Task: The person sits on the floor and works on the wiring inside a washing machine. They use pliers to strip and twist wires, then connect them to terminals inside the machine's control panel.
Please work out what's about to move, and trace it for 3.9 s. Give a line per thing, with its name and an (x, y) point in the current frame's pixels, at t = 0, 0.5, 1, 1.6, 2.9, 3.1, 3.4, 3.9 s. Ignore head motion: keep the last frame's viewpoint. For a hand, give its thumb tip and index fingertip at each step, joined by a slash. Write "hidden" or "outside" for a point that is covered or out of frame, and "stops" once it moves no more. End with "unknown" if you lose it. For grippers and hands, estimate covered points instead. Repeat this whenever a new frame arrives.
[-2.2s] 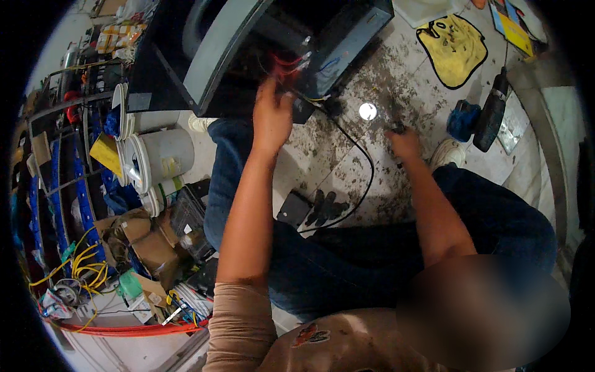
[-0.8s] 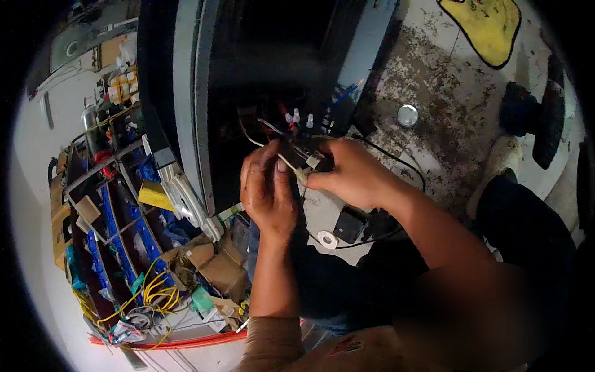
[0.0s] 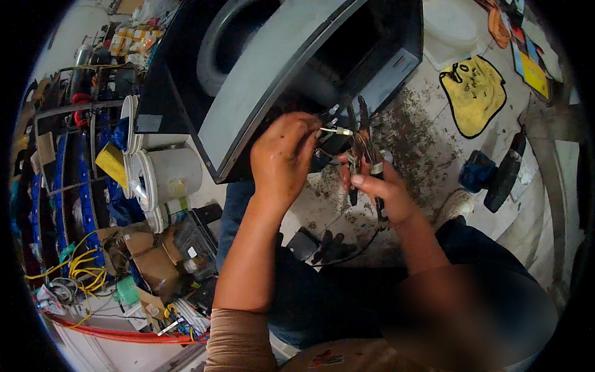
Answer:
wire stripping pliers: (363, 149) (352, 158) (350, 159) (352, 155) (345, 157) (360, 171) (388, 176) (409, 171)
white wire with connector: (327, 130) (336, 131) (342, 130) (343, 132) (339, 141) (333, 131) (334, 132) (329, 139)
left hand: (314, 133)/(315, 125) (320, 141)/(325, 128) (324, 135)/(329, 125) (327, 139)/(331, 127) (334, 144)/(332, 136) (329, 140)/(326, 133) (328, 146)/(334, 136) (320, 144)/(327, 134)
right hand: (353, 173)/(346, 158) (332, 181)/(339, 177) (330, 182)/(334, 167) (331, 180)/(340, 176) (323, 185)/(325, 176) (335, 186)/(340, 183) (395, 164)/(390, 169) (405, 181)/(426, 166)

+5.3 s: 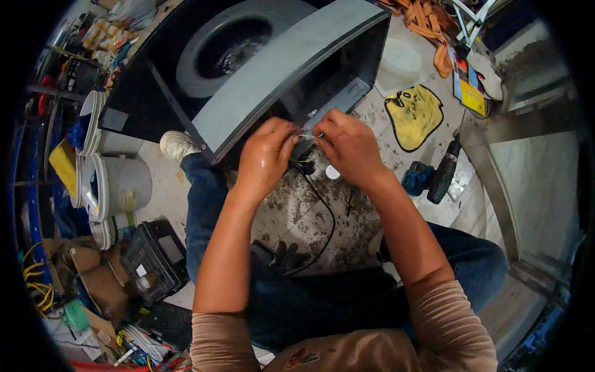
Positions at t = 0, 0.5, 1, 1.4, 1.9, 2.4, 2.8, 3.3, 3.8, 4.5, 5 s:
wire stripping pliers: (351, 195) (351, 195) (351, 195) (351, 195) (351, 195) (379, 176) (329, 143) (277, 148) (279, 142) (280, 140) (295, 132)
right hand: (320, 140)/(322, 132) (315, 138)/(317, 131) (312, 137)/(311, 131) (312, 134)/(314, 128) (355, 208)/(377, 197) (362, 195)/(381, 188) (326, 161)/(318, 150) (304, 156)/(300, 151) (301, 155)/(301, 145) (301, 154)/(298, 142) (295, 154)/(301, 137)

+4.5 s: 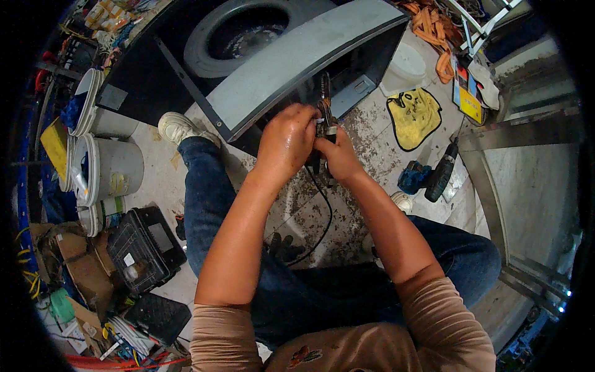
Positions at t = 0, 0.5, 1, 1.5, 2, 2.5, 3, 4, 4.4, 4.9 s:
wire stripping pliers: (326, 115) (331, 112) (387, 148) (378, 161) (377, 171) (377, 171) (377, 171) (377, 171) (377, 171) (369, 176)
white wire with connector: (318, 121) (315, 122) (288, 131) (293, 122) stops
blue wire: hidden hidden hidden (279, 163) (281, 163) (283, 164) (290, 158) (262, 154) (277, 151) (268, 137)
yellow wire: (305, 150) (305, 150) (305, 150) (305, 150) (305, 150) (305, 150) (294, 151) (299, 136) (296, 150) (296, 150)
left hand: (310, 123)/(314, 115) (309, 123)/(311, 116) (282, 135)/(287, 117) (285, 166)/(282, 161) (289, 169)/(294, 151) (287, 166)/(284, 159) (293, 161)/(292, 152) (256, 149)/(263, 133) (271, 145)/(275, 135) (271, 153)/(276, 143)
right hand: (312, 142)/(308, 130) (305, 143)/(311, 126) (356, 167)/(379, 162) (353, 181)/(377, 172) (352, 186)/(375, 176) (346, 164)/(354, 156) (291, 149)/(291, 140) (310, 137)/(308, 134) (352, 180)/(371, 170) (356, 201)/(377, 179)

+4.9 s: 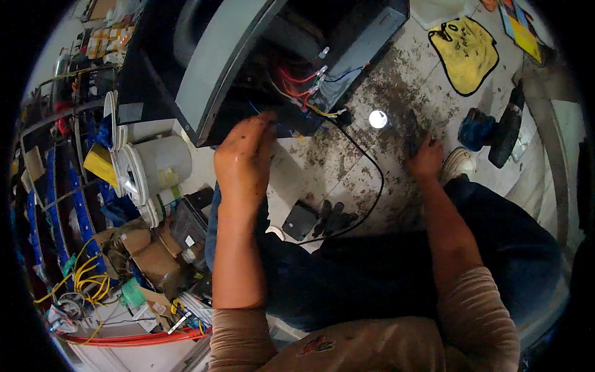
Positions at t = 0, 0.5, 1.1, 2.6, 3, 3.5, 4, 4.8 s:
wire stripping pliers: (416, 135) (382, 136) (237, 239) (203, 271) (216, 255) (211, 258) (292, 266) (195, 273)
blue wire: (260, 114) (281, 122) (291, 120) (291, 120) (293, 120) (294, 118) (292, 109) (283, 109)
left hand: (270, 131)/(271, 119) (277, 130)/(277, 118) (283, 127)/(284, 117) (284, 125)/(287, 112) (289, 125)/(289, 113) (290, 123)/(288, 113) (289, 119)/(286, 113) (282, 116)/(277, 109)
right hand: (412, 159)/(433, 132) (372, 136)/(377, 126) (297, 162)/(305, 152) (293, 164)/(302, 164) (295, 158)/(302, 158) (294, 158)/(301, 155) (326, 206)/(333, 202) (306, 166)/(306, 158)

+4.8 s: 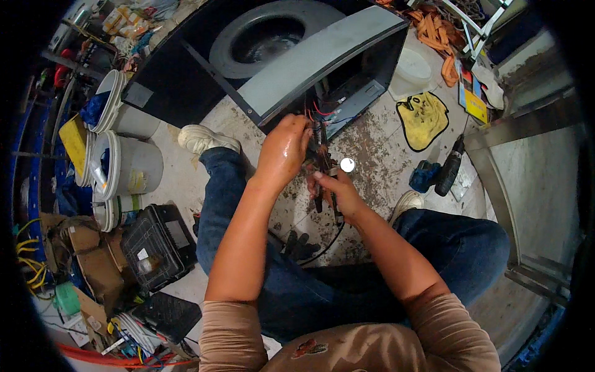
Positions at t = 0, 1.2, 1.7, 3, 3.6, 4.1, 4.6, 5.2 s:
wire stripping pliers: (322, 161) (319, 153) (333, 144) (565, 220) (421, 272) (421, 289) (515, 255) (352, 219)
left hand: (308, 132)/(305, 127) (309, 128)/(306, 124) (313, 121)/(307, 117) (278, 112)/(273, 104) (262, 100)/(255, 90) (267, 88)/(263, 79) (263, 103)/(264, 94) (303, 129)/(306, 120)
right hand: (315, 172)/(310, 170) (309, 169)/(321, 159) (320, 162)/(339, 146) (558, 215)/(543, 201) (420, 263)/(413, 265) (412, 279)/(406, 280) (496, 243)/(500, 233) (350, 236)/(355, 217)

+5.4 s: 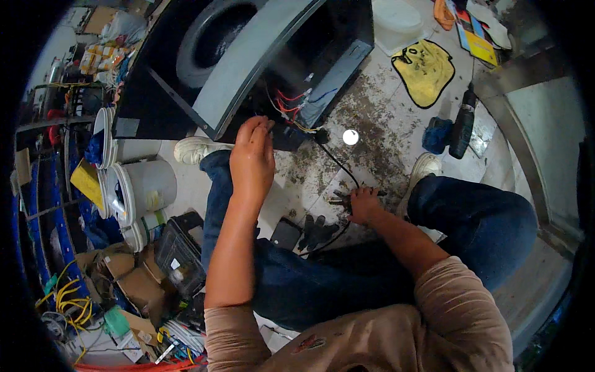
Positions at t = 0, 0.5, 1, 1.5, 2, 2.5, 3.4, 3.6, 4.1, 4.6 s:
blue wire: (271, 126) (271, 127) (279, 126) (277, 100) (282, 105) (283, 100) (282, 96) (282, 96) (281, 97) (280, 101)
left hand: (268, 135)/(269, 124) (265, 141)/(269, 128) (272, 135)/(274, 125) (272, 99)/(267, 94) (279, 106)/(276, 102) (281, 100)/(279, 98) (281, 95)/(292, 82) (279, 97)/(287, 89) (277, 98)/(278, 92) (275, 103)/(274, 98)
right hand: (349, 218)/(358, 193) (299, 144)/(296, 128) (293, 138)/(284, 126) (293, 95)/(285, 93) (292, 107)/(288, 104) (285, 104)/(283, 101) (281, 102)/(282, 91) (281, 103)/(285, 93) stops

